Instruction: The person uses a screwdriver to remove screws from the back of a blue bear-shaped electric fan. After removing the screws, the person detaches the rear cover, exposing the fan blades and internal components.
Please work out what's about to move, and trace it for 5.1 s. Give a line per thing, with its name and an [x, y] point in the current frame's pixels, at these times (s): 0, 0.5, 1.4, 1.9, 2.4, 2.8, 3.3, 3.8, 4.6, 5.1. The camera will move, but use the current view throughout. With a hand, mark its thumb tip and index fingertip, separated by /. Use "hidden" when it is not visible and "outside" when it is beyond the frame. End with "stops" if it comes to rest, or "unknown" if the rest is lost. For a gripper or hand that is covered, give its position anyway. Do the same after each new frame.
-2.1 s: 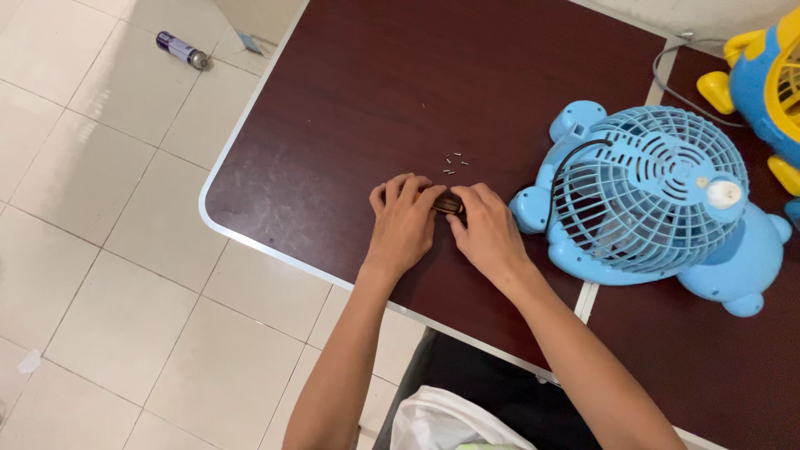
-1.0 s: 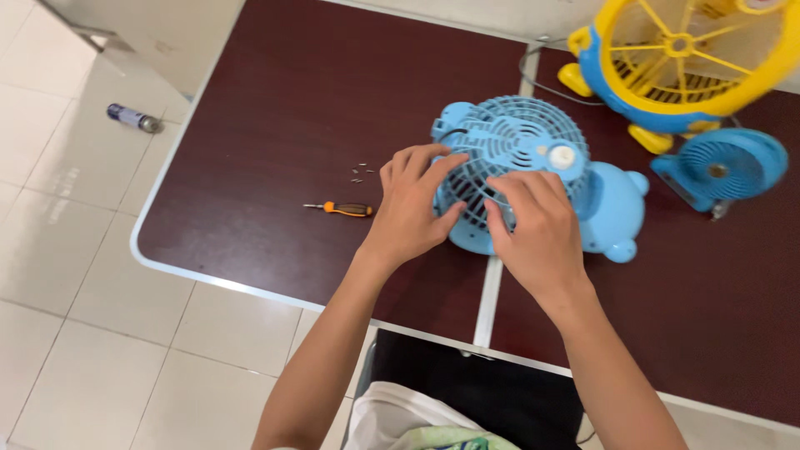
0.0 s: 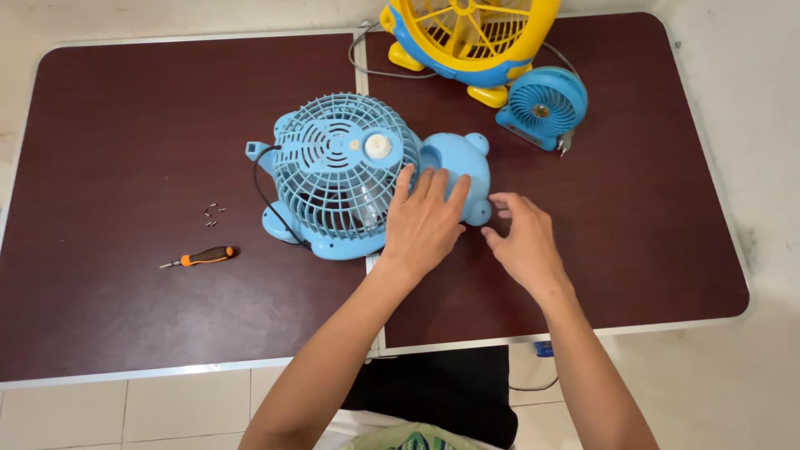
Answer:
blue bear fan rear cover with grille and blades: [365, 177] [373, 171] [367, 175] [369, 175] [370, 173] [367, 170] [368, 166] [360, 164] [344, 156] [342, 157]
left hand: [458, 226]/[465, 175] [459, 217]/[463, 170] [459, 218]/[462, 176] [461, 216]/[470, 168] [460, 212]/[470, 164] [438, 207]/[461, 168] [424, 203]/[453, 161] [407, 198]/[439, 153] [399, 201]/[405, 146] [389, 199]/[379, 159]
right hand: [483, 229]/[492, 196] [475, 218]/[488, 190] [472, 219]/[492, 188] [471, 218]/[496, 185] [475, 215]/[497, 170] [475, 214]/[494, 169] [470, 200]/[493, 162] [464, 196]/[488, 151] [440, 109]/[428, 64] [431, 104]/[421, 66]

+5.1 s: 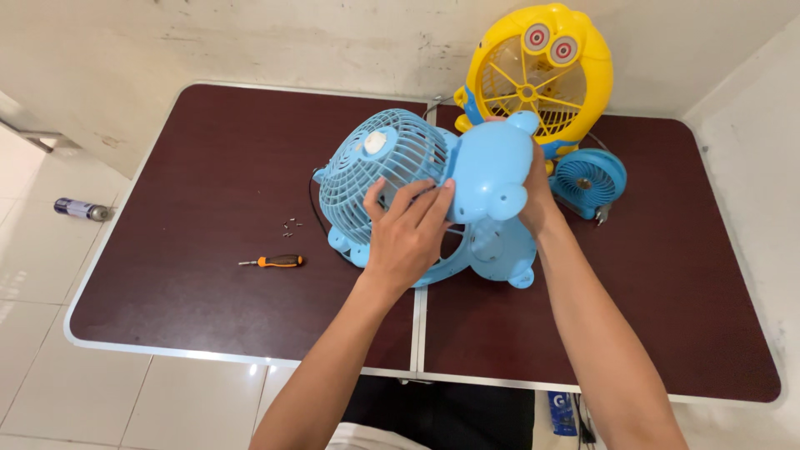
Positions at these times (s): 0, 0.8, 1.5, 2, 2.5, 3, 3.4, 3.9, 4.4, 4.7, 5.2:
blue bear fan rear cover with grille and blades: [415, 179] [398, 164] [379, 139] [367, 125] [342, 121] [341, 116] [331, 115] [332, 105] [344, 107] [352, 118] [355, 122]
left hand: [448, 217]/[451, 179] [412, 200]/[401, 155] [360, 172]/[344, 127] [334, 133]/[318, 97] [305, 119]/[291, 90] [305, 120]/[285, 95] [294, 138]/[273, 107] [293, 159]/[259, 116] [290, 153]/[275, 102] [298, 152]/[284, 113] [298, 150]/[291, 115]
right hand: [492, 151]/[487, 124] [460, 148]/[470, 105] [450, 128]/[451, 79] [422, 121]/[423, 85] [394, 115]/[403, 87] [395, 109]/[402, 88] [400, 115]/[404, 98] [403, 115]/[407, 100] [416, 123]/[421, 108] [420, 129]/[422, 116] [419, 133]/[422, 123]

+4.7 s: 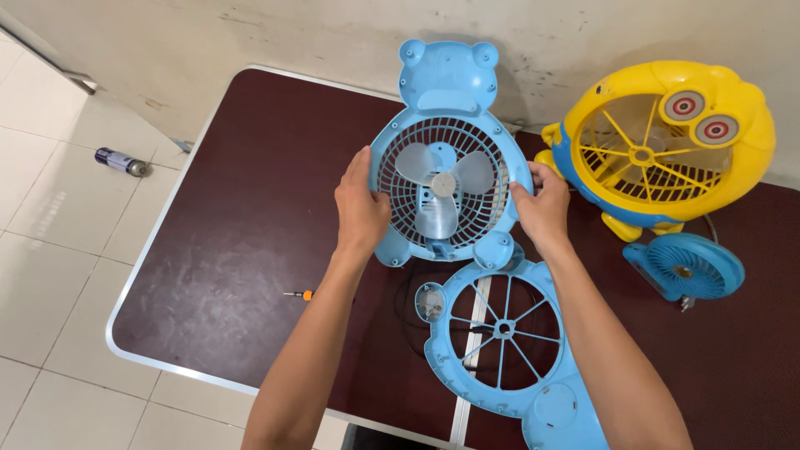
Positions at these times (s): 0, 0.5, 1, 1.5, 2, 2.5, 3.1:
blue bear fan front cover with spokes: [512, 345] [512, 345] [512, 345] [512, 344] [523, 356] stops
left hand: [373, 194]/[365, 148] [374, 191]/[372, 151] [459, 246]/[457, 226] [476, 265]/[479, 257] [461, 267]/[479, 247] [442, 277]/[459, 258] [442, 276]/[456, 261]
right hand: [514, 183]/[519, 167] [513, 188]/[517, 174] [529, 236]/[526, 228] [497, 274]/[494, 265] [487, 284]/[497, 277] [493, 276]/[504, 273] [497, 275]/[506, 274]

